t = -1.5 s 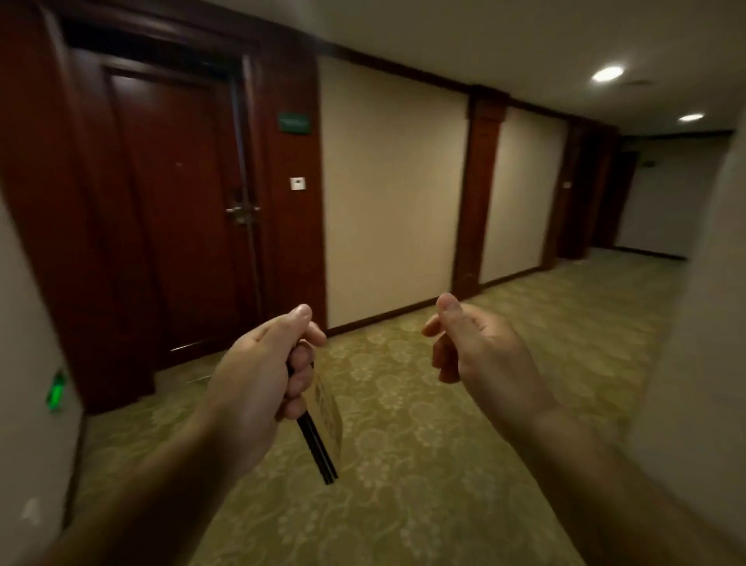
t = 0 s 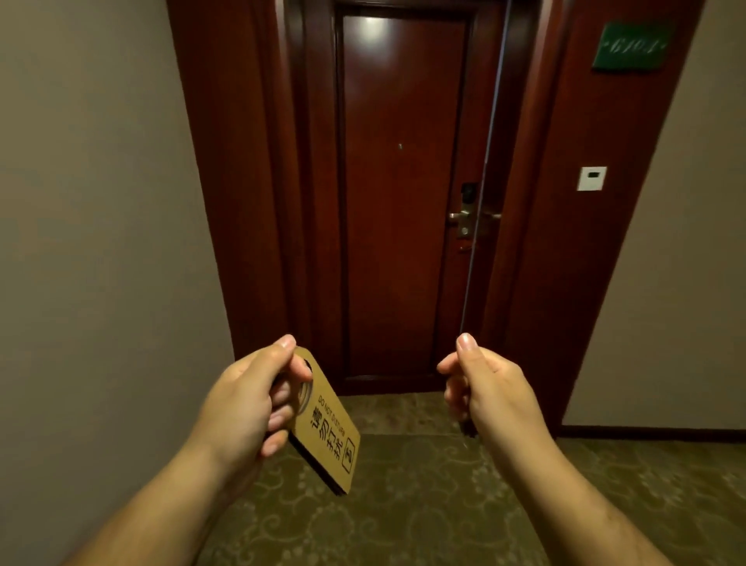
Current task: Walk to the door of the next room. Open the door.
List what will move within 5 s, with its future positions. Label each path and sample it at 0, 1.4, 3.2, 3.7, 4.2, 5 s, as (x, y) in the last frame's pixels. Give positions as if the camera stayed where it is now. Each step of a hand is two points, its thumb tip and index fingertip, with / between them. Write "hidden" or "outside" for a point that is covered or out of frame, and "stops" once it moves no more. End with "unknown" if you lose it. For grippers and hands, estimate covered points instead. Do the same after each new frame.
dark red wooden door: (399, 204) (399, 204) (415, 200) (389, 200) (360, 197) (319, 200)
tan do-not-disturb door tag: (328, 422) (407, 240) (424, 225) (405, 221) (391, 210) (362, 205)
bunch of tan door tags: (321, 429) (405, 241) (422, 225) (405, 221) (390, 210) (362, 206)
left hand: (291, 337)/(306, 379) (400, 221)/(406, 230) (422, 208)/(424, 227) (407, 202)/(409, 216) (388, 197)/(392, 204) (355, 195)/(359, 201)
right hand: (463, 334)/(437, 372) (444, 217)/(437, 226) (449, 204)/(445, 212) (426, 202)/(423, 207) (393, 197)/(392, 202) (357, 194)/(357, 199)

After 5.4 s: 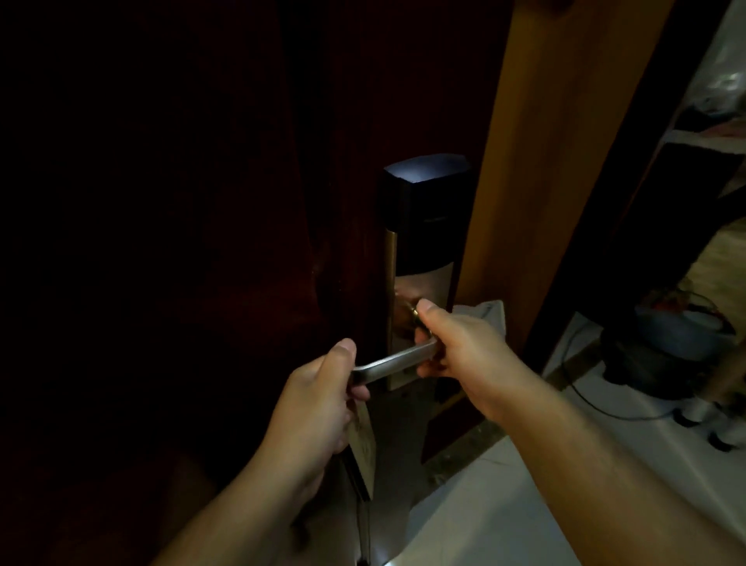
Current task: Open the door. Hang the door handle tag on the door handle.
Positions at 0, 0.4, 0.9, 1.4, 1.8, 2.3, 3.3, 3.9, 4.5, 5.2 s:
dark red wooden door: (227, 268) (168, 310) (166, 331) stops
tan do-not-disturb door tag: (362, 438) (378, 458) (369, 495) outside outside (280, 557) (359, 432) (379, 407) (394, 388) (424, 361)
bunch of tan door tags: (354, 443) (384, 471) (372, 517) outside outside outside (284, 556) (348, 512) (356, 490) (389, 470)
left hand: (344, 338)/(367, 373) (340, 339)/(364, 377) (319, 390)/(354, 408) (181, 495)/(249, 533) (100, 548)/outside outside (220, 441)/(254, 408) (304, 392)/(327, 387) (314, 362)/(346, 383) (351, 338)/(380, 369)
right hand: (419, 303)/(405, 335) (424, 293)/(415, 342) (445, 316)/(410, 348) (343, 547)/(322, 463) outside/(265, 503) outside/(273, 524) (378, 417)/(361, 405) (399, 404)/(396, 407) (414, 393)/(418, 403) (446, 333)/(443, 338)

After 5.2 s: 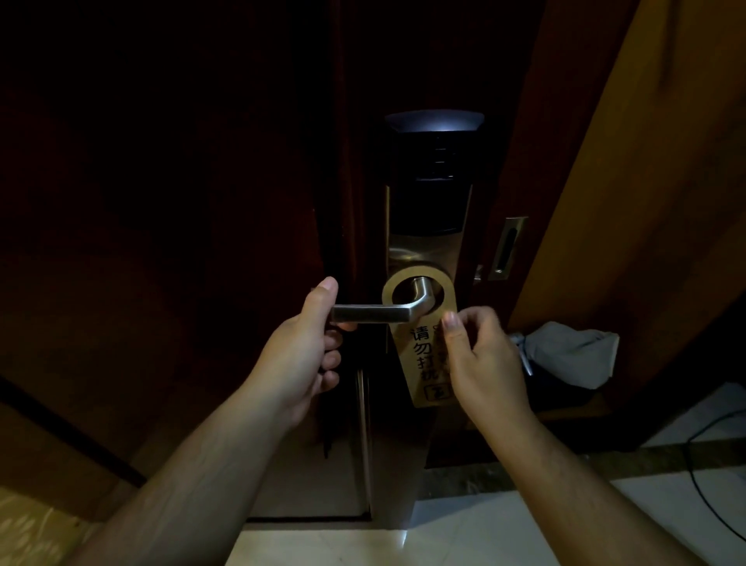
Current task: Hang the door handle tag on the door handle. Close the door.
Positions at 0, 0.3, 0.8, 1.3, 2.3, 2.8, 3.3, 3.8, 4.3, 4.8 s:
dark red wooden door: (251, 251) (251, 251) (247, 256) (259, 241) (329, 217) (351, 237) (297, 303) (75, 517) outside hidden
bunch of tan door tags: (325, 405) (324, 405) (321, 403) (303, 394) (242, 435) (131, 550) outside outside hidden hidden
left hand: (331, 280)/(358, 321) (329, 280)/(358, 321) (329, 281)/(358, 324) (333, 283)/(354, 339) (313, 332)/(317, 397) (230, 463)/(220, 555) outside unknown
right hand: (449, 316)/(450, 322) (445, 300)/(430, 336) (427, 270)/(397, 311) (419, 264)/(393, 307) (407, 339)/(381, 371) (380, 505)/(342, 517) outside unknown

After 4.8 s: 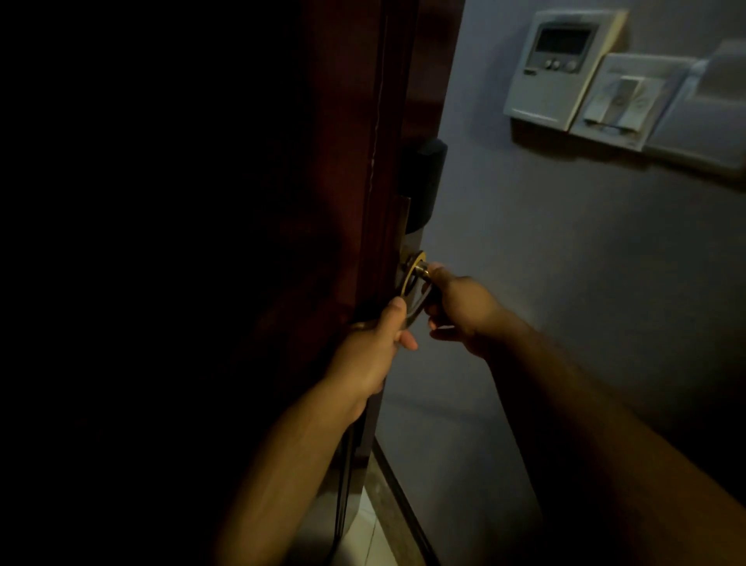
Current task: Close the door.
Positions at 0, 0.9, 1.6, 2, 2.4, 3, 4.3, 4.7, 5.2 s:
dark red wooden door: (227, 257) (385, 351) (488, 478) (557, 550) outside outside outside outside outside
bunch of tan door tags: (352, 429) outside outside outside outside outside outside hidden hidden
left hand: (398, 298)/(414, 347) (589, 439)/(602, 504) (686, 526)/outside (717, 561)/outside outside outside outside outside unknown
right hand: (430, 260)/(423, 293) (624, 370)/(613, 417) (729, 439)/(722, 506) outside outside outside outside outside unknown

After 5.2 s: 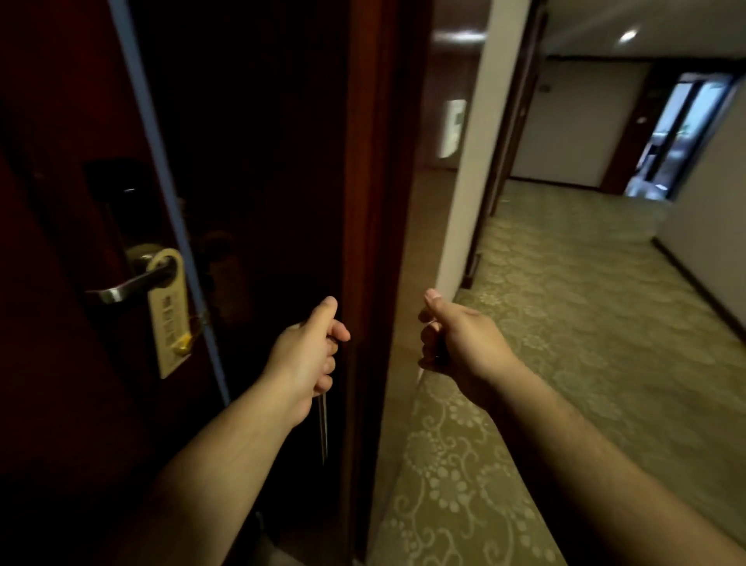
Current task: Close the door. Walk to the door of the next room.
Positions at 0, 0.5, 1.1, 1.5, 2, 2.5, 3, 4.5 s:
bunch of tan door tags: (323, 406) (573, 416) (565, 278) (566, 241) (595, 194) (564, 171) (553, 167) (538, 149)
left hand: (331, 298)/(345, 334) (590, 303)/(594, 342) (593, 202)/(598, 232) (582, 176)/(587, 200) (600, 144)/(609, 163) (565, 130)/(573, 146) (554, 140)/(559, 150) (540, 134)/(543, 140)
right hand: (426, 292)/(420, 323) outside/(721, 348) (733, 210)/(703, 237) (686, 183)/(657, 205) (684, 151)/(662, 169) (637, 137)/(619, 153) (611, 140)/(597, 152) (571, 131)/(563, 139)

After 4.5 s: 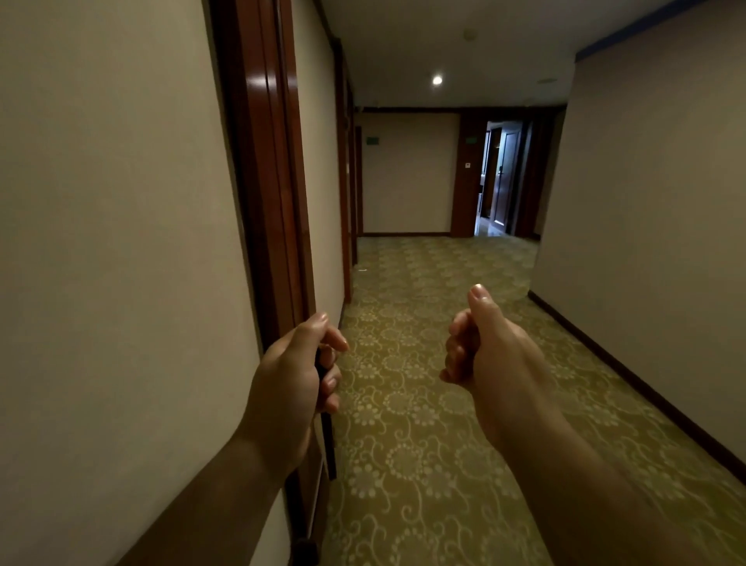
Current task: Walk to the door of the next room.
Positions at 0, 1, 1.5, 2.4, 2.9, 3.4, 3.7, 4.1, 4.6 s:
bunch of tan door tags: (326, 420) (363, 250) (375, 228) (376, 212) (369, 202) (369, 194) (370, 193) (367, 189) (367, 187)
left hand: (322, 313)/(346, 347) (355, 219)/(362, 229) (371, 207)/(375, 214) (371, 196)/(376, 200) (367, 188)/(370, 192) (365, 182)/(368, 185) stops
right hand: (479, 287)/(451, 329) (415, 211)/(407, 226) (414, 200)/(409, 211) (401, 192)/(397, 199) (393, 183)/(388, 190) (389, 178)/(386, 183) (389, 178)/(385, 184) (386, 174)/(383, 179) (383, 174)/(380, 180)

